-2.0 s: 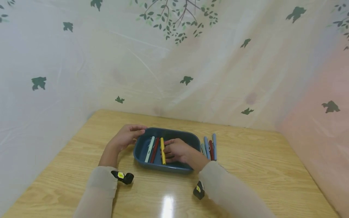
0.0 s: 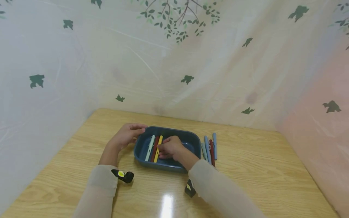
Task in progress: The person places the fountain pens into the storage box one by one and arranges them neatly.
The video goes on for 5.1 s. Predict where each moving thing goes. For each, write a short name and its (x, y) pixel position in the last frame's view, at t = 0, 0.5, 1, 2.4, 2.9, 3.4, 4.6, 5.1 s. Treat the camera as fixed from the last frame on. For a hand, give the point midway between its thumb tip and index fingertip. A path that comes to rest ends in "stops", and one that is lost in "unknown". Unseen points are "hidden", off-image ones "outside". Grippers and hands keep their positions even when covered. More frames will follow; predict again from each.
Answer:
right hand: (160, 145) (159, 146) (160, 147) (160, 147) (162, 145) (171, 137) (204, 130) (216, 136)

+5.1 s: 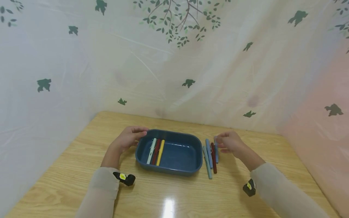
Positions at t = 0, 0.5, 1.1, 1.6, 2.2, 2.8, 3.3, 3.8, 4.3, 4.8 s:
blue fountain pen: (216, 150) (217, 149) (218, 149) (218, 150) (220, 148) (221, 141) (219, 137) (213, 135) (203, 133) (193, 135)
right hand: (217, 138) (219, 144) (219, 145) (218, 147) (219, 145) (219, 137) (217, 132) (211, 129) (201, 128) (191, 129)

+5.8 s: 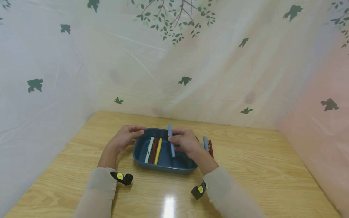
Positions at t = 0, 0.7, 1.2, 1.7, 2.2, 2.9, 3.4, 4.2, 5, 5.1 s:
blue fountain pen: (171, 140) (165, 149) (165, 151) (163, 151) stops
right hand: (170, 135) (164, 144) (164, 148) (164, 149) (164, 149) (164, 150) (164, 148) (172, 138) (194, 130) (198, 131)

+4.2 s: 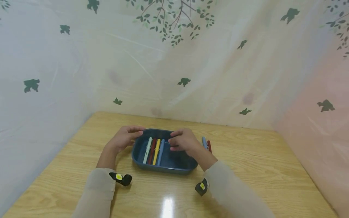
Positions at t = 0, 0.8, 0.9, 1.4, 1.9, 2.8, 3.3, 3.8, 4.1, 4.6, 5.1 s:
dark red fountain pen: (209, 147) (209, 147) (209, 147) (209, 147) (209, 147) (210, 154) (211, 154) (215, 154) (215, 153) (216, 151) (218, 146)
right hand: (170, 138) (193, 131) (196, 131) (207, 136) (212, 145) (211, 148) (211, 149) (213, 151) (213, 150) (214, 148) (215, 142)

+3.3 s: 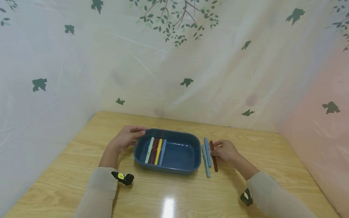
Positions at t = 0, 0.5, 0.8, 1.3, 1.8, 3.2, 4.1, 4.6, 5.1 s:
dark red fountain pen: (214, 156) (217, 156) (217, 156) (219, 153) (220, 149) (200, 136) (182, 139) (174, 143) (169, 150)
right hand: (213, 150) (216, 152) (215, 151) (216, 149) (217, 143) (199, 128) (180, 131) (172, 136) (167, 143)

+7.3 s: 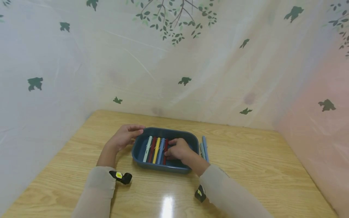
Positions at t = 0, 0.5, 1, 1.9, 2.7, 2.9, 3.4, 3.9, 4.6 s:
gray-blue fountain pen: (206, 150) (206, 150) (206, 150) (206, 150) (206, 150) (206, 150) (206, 150) (204, 154) (213, 156)
right hand: (167, 149) (167, 149) (169, 148) (177, 140) (196, 135) (201, 138) (208, 149) (207, 150) (214, 152)

